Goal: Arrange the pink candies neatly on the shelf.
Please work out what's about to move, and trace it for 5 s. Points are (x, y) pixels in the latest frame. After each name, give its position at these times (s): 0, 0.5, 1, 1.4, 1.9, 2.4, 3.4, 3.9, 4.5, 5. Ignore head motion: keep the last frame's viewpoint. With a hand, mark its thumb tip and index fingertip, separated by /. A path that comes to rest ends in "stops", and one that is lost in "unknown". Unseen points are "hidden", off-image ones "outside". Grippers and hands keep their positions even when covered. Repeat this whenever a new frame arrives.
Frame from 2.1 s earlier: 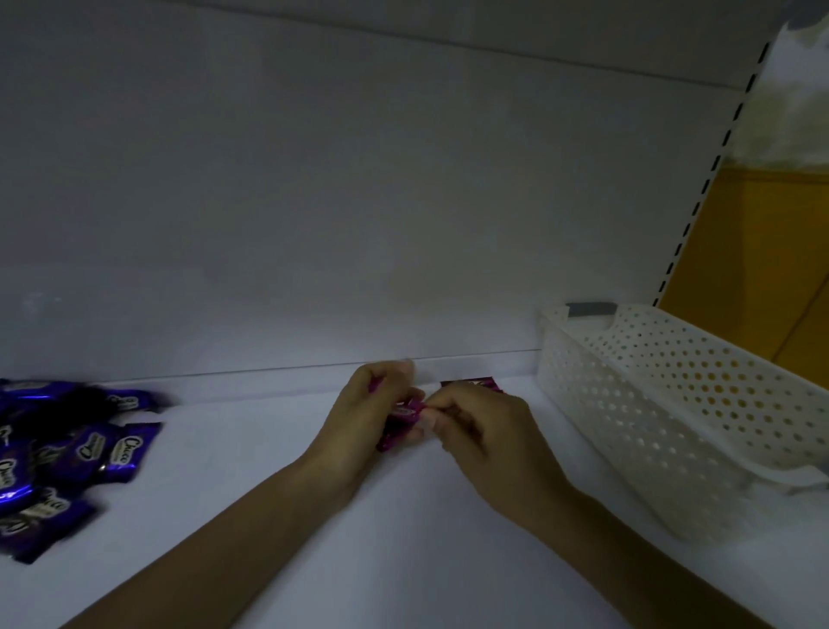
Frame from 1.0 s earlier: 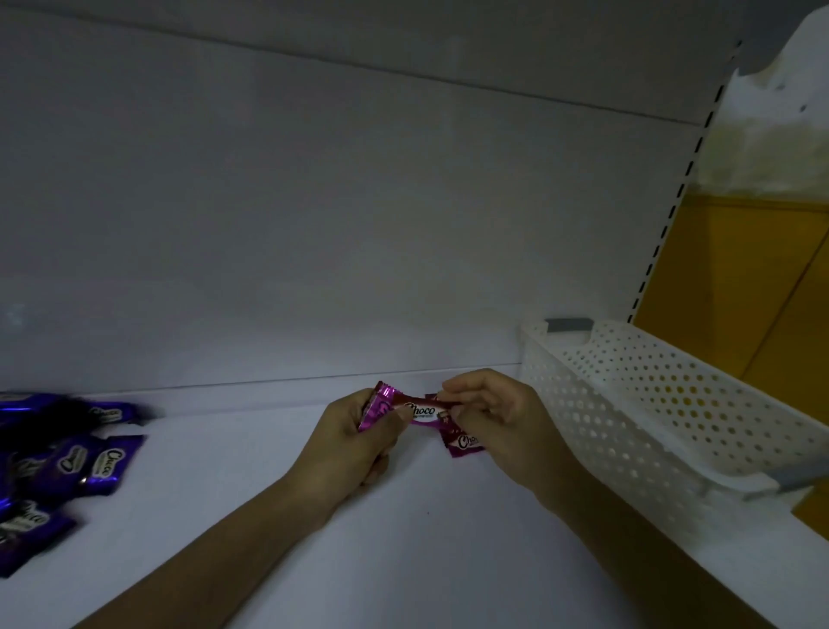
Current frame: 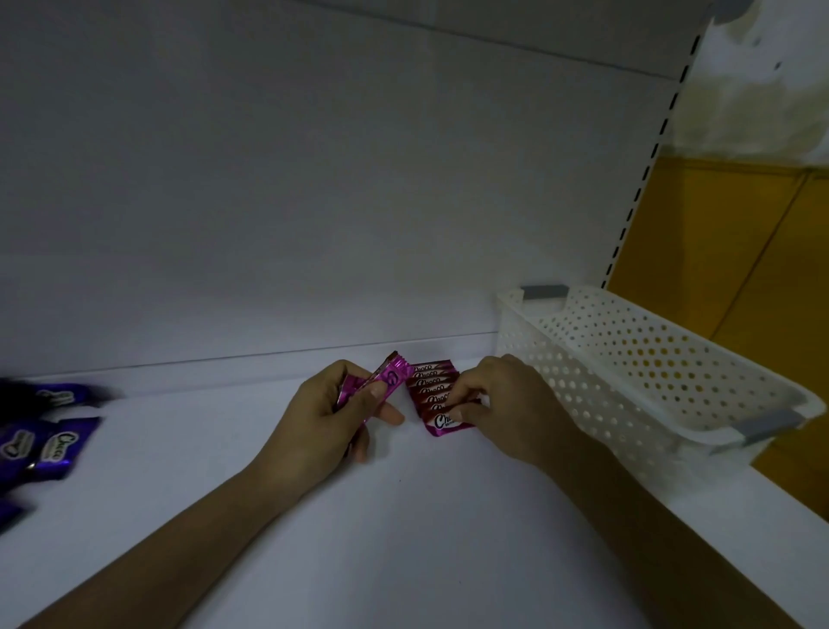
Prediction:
pink Choco candy: (386, 377) (400, 390) (406, 385) (445, 425) (458, 430) (451, 430) hidden hidden (453, 427) (453, 427)
pink Choco candy: (348, 390) (358, 400) (347, 437) (351, 385) (354, 386) (352, 387) (393, 366) (380, 372) (460, 444) (464, 440)
left hand: (375, 382)/(376, 397) (394, 394)/(380, 414) (395, 401)/(383, 427) (358, 385)/(377, 353) (373, 380)/(377, 338) (356, 391)/(380, 362) (344, 349)/(379, 362) (363, 375)/(392, 375) (390, 390)/(402, 379) (413, 459)/(450, 449)
right hand: (443, 407)/(441, 400) (412, 390)/(405, 397) (410, 379)/(394, 370) (447, 413)/(440, 413) (457, 416)/(453, 409) (442, 422)/(439, 411) (399, 377)/(398, 390) (405, 385)/(404, 371) (466, 420)/(457, 427) (463, 411)/(455, 414)

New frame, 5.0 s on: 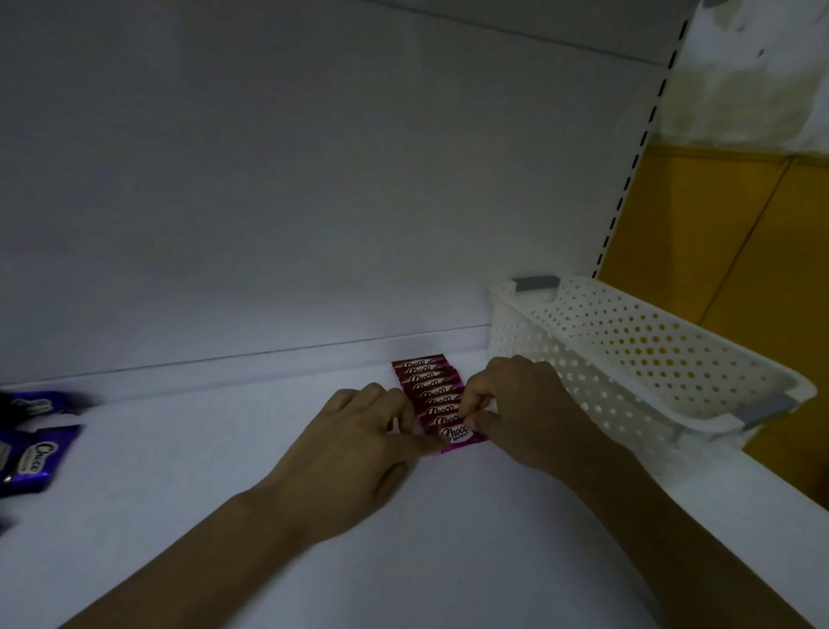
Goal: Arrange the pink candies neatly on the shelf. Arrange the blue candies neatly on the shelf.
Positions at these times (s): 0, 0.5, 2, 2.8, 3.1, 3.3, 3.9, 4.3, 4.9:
left hand: (408, 457)/(445, 446) (405, 452)/(443, 432) outside outside outside outside outside outside outside
right hand: (457, 406)/(450, 409) (463, 403)/(454, 404) (34, 461)/(33, 412) (48, 447)/(70, 418) (32, 397)/(66, 381) (17, 417)/(15, 407) (69, 502)/(64, 485) (131, 463)/(92, 457) (119, 450)/(86, 465)

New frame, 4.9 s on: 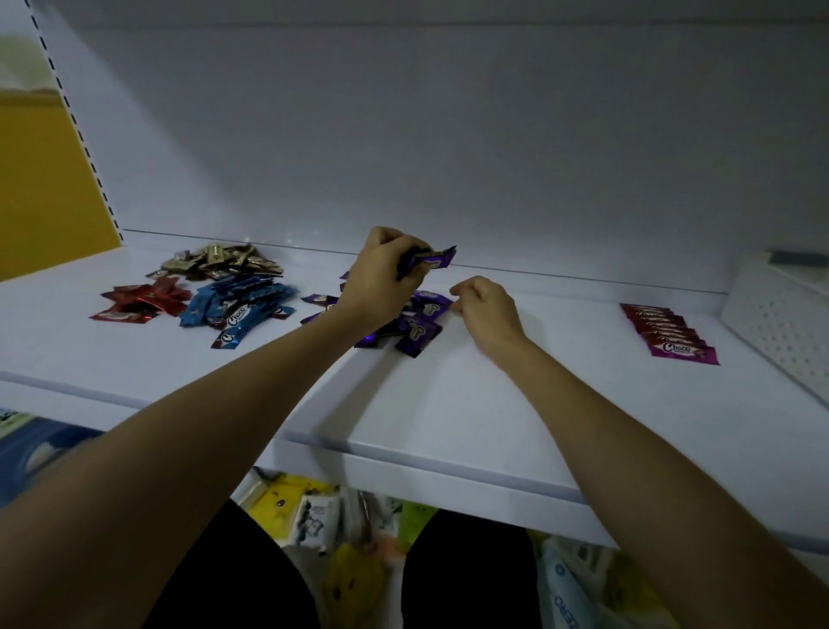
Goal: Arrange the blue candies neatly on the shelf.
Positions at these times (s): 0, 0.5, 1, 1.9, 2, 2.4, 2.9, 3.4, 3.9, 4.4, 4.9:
handful of purple Choco candies: (418, 261) (425, 279) (396, 278) (521, 280) (527, 291) (524, 291) (523, 286) (534, 275) (525, 282) (522, 282) (514, 275)
purple Choco candy: hidden hidden hidden (566, 331) (567, 331) (570, 334) (566, 329) (572, 298) (573, 294) (574, 290) (574, 286)
purple Choco candy: hidden hidden hidden hidden hidden hidden hidden hidden (561, 283) (576, 290) (568, 313)
purple Choco candy: hidden hidden hidden hidden hidden hidden hidden hidden (548, 273) (545, 273) (530, 264)
left hand: (423, 262)/(425, 245) (426, 282)/(428, 264) (396, 280)/(400, 261) (537, 288)/(539, 252) (539, 297)/(546, 261) (535, 300)/(543, 277) (525, 302)/(540, 267) (539, 285)/(546, 254) (548, 292)/(549, 255) (542, 286)/(549, 262) (529, 263)/(529, 254)
right hand: (466, 289)/(448, 293) (462, 291)/(444, 292) (461, 296)/(444, 297) (550, 344)/(556, 335) (580, 331)/(576, 323) (571, 335)/(574, 324) (582, 339)/(571, 325) (562, 305)/(572, 290) (560, 280)/(550, 284) (577, 287)/(575, 281) (576, 310)/(568, 305)

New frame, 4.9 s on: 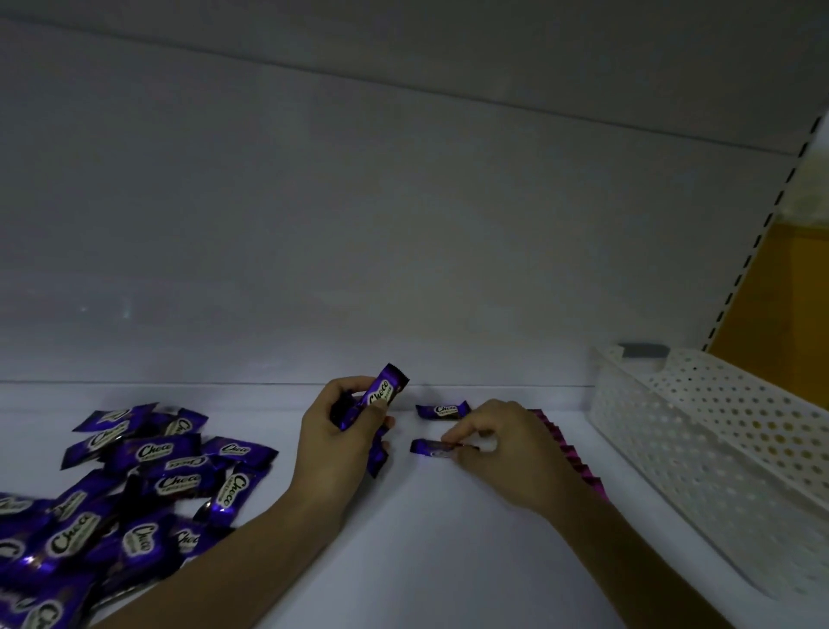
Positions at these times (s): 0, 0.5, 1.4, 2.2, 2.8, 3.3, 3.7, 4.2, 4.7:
handful of purple Choco candies: (360, 414) (361, 417) (382, 430) (386, 432) (377, 434) (382, 427) (364, 413) (381, 416) (383, 422)
purple Choco candy: (438, 449) (453, 432) hidden hidden hidden hidden (447, 416) stops
purple Choco candy: (382, 392) (383, 395) (439, 414) (445, 422) (448, 424) stops
purple Choco candy: hidden hidden hidden hidden (384, 445) (439, 403) (441, 456) (459, 434) hidden
left hand: (380, 391)/(379, 379) (384, 397)/(385, 388) (408, 426)/(416, 407) (409, 418)/(421, 409) (385, 374)/(409, 400) (415, 411)/(407, 393) (403, 406)/(382, 384) (412, 411)/(388, 379) (428, 432)/(403, 426)
right hand: (446, 445)/(437, 438) (447, 427)/(446, 405) (448, 417)/(449, 390) (445, 414)/(443, 394) (378, 462)/(379, 429) (431, 415)/(427, 416) (440, 449)/(437, 421) (453, 424)/(453, 396) (439, 407)/(434, 436)

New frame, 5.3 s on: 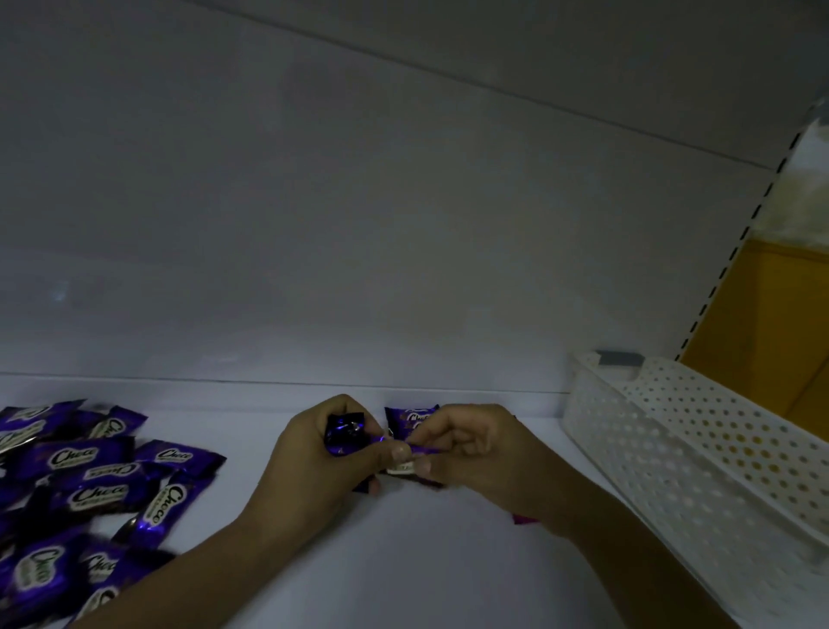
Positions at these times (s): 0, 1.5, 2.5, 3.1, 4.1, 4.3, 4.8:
handful of purple Choco candies: (347, 434) (367, 438) (363, 431) (349, 422) (353, 430) (356, 433) (358, 420)
purple Choco candy: (405, 457) hidden (433, 457) stops
purple Choco candy: hidden (376, 432) (420, 404) (435, 466) hidden hidden (439, 470)
purple Choco candy: hidden hidden hidden hidden (403, 418) (412, 429) (442, 482)
left hand: (408, 452)/(377, 442) (413, 442)/(404, 412) (386, 434)/(394, 434) (352, 417)/(374, 394) (387, 421)/(385, 444) (396, 429)/(389, 446) (364, 410)/(393, 395)
right hand: (415, 464)/(408, 448) (370, 442)/(374, 423) (408, 410)/(418, 417) (434, 455)/(429, 440) (401, 433)/(396, 437) (406, 438)/(400, 411) (430, 479)/(437, 459)

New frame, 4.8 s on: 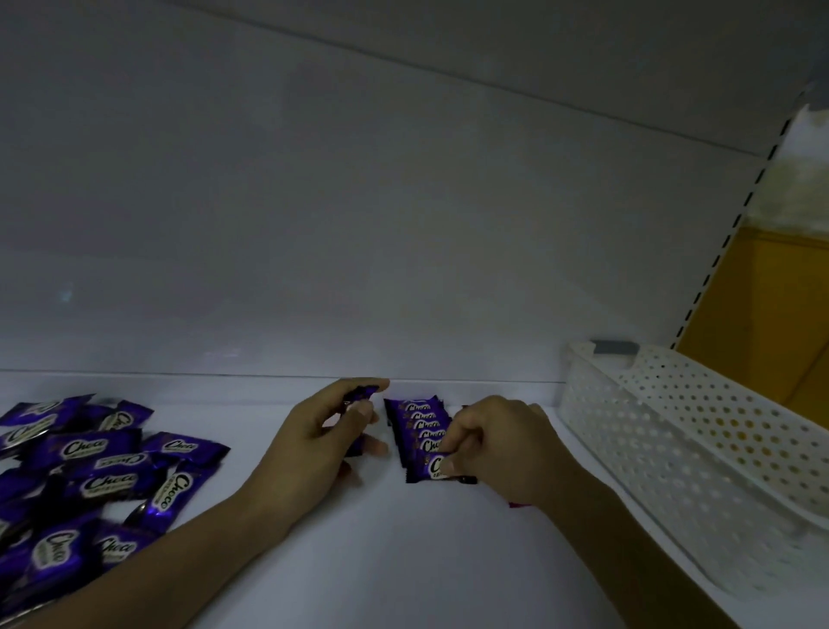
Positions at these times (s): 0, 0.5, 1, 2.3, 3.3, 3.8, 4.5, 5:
purple Choco candy: hidden (368, 409) (391, 422) (442, 504) stops
handful of purple Choco candies: hidden hidden hidden (95, 523) (120, 416) (302, 389) (363, 455) (341, 435)
purple Choco candy: hidden hidden hidden hidden hidden (375, 433) (454, 560) (450, 481)
left hand: (362, 400)/(390, 385) (363, 402)/(365, 397) (371, 407)/(377, 424) (211, 568)/(202, 412) (142, 414)/(120, 413) (306, 375)/(294, 399) (375, 445)/(368, 441) (351, 419)/(342, 420)
right hand: (428, 466)/(435, 447) (420, 415)/(420, 422) (396, 428)/(389, 416) (249, 491)/(254, 438) (217, 464)/(215, 477) (359, 437)/(362, 406) (441, 570)/(444, 542) (437, 491)/(439, 452)

